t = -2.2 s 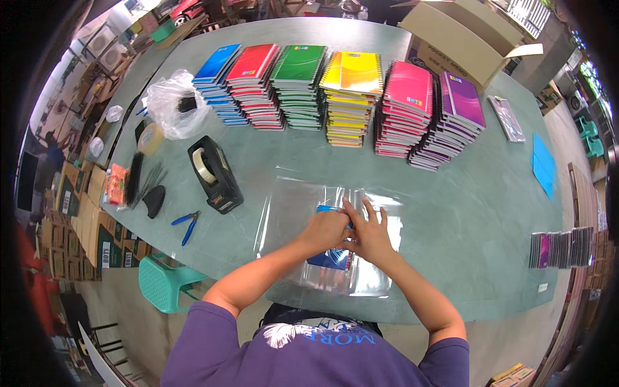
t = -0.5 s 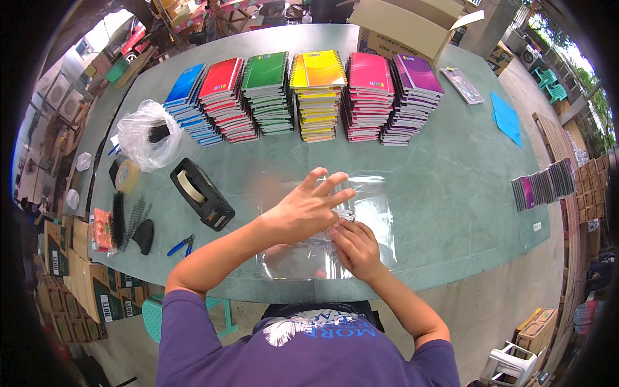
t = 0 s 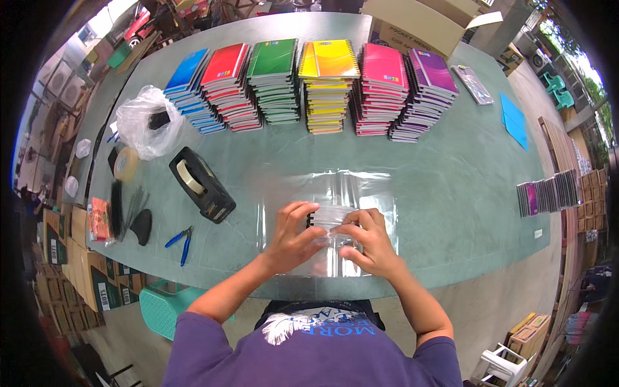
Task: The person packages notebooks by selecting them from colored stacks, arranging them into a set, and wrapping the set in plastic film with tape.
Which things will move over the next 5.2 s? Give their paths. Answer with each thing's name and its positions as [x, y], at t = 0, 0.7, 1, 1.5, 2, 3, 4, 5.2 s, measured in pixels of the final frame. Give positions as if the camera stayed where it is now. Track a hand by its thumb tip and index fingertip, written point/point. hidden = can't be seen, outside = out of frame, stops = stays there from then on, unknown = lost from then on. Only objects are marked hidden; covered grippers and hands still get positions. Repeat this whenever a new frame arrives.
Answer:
left hand: [321, 244]/[319, 230] [318, 242]/[325, 230] [313, 240]/[313, 228] [215, 204]/[219, 207] [327, 241]/[327, 244] [331, 242]/[319, 213] [309, 250]/[319, 243] [326, 231]/[321, 205]
right hand: [340, 246]/[340, 235] [341, 242]/[337, 232] [336, 241]/[340, 234] [337, 234]/[338, 229] [336, 239]/[330, 214] [359, 238]/[354, 198] [345, 240]/[338, 226] [331, 233]/[337, 222]

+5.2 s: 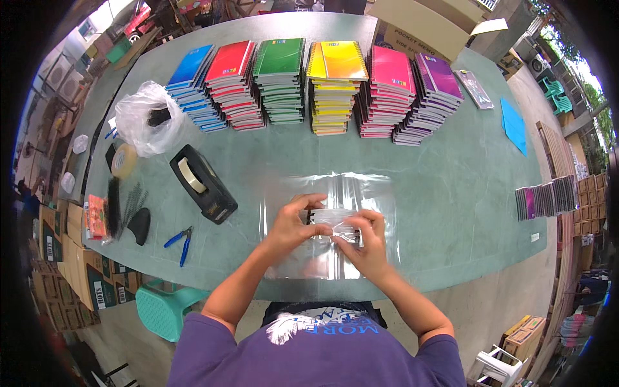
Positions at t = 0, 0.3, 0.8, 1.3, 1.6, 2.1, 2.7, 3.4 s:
plastic-wrapped notebook set: [335, 223] [340, 221] [334, 224] [326, 232] [330, 227] [322, 226] [468, 240] [520, 202]
left hand: [330, 234]/[324, 207] [328, 239]/[329, 221] [282, 224]/[276, 216] [213, 223]/[218, 226] [275, 237]/[278, 243] [314, 244]/[298, 238] [423, 323]/[445, 314] [440, 274]/[447, 266]
right hand: [335, 235]/[341, 224] [341, 227]/[337, 217] [345, 247]/[338, 240] [331, 242]/[336, 242] [332, 238]/[324, 225] [329, 229]/[330, 202] [453, 248]/[479, 236] [518, 207]/[529, 199]

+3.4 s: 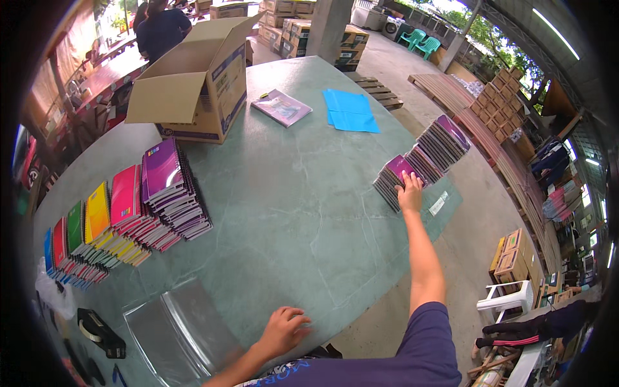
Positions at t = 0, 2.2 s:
plastic-wrapped notebook set: [397, 180] [148, 309]
red spiral notebook: [59, 242] [109, 292]
blue spiral notebook: [48, 250] [125, 290]
left hand: [307, 332]/[308, 322] [84, 275]/[76, 260]
right hand: [394, 189]/[403, 172] [107, 289]/[112, 286]

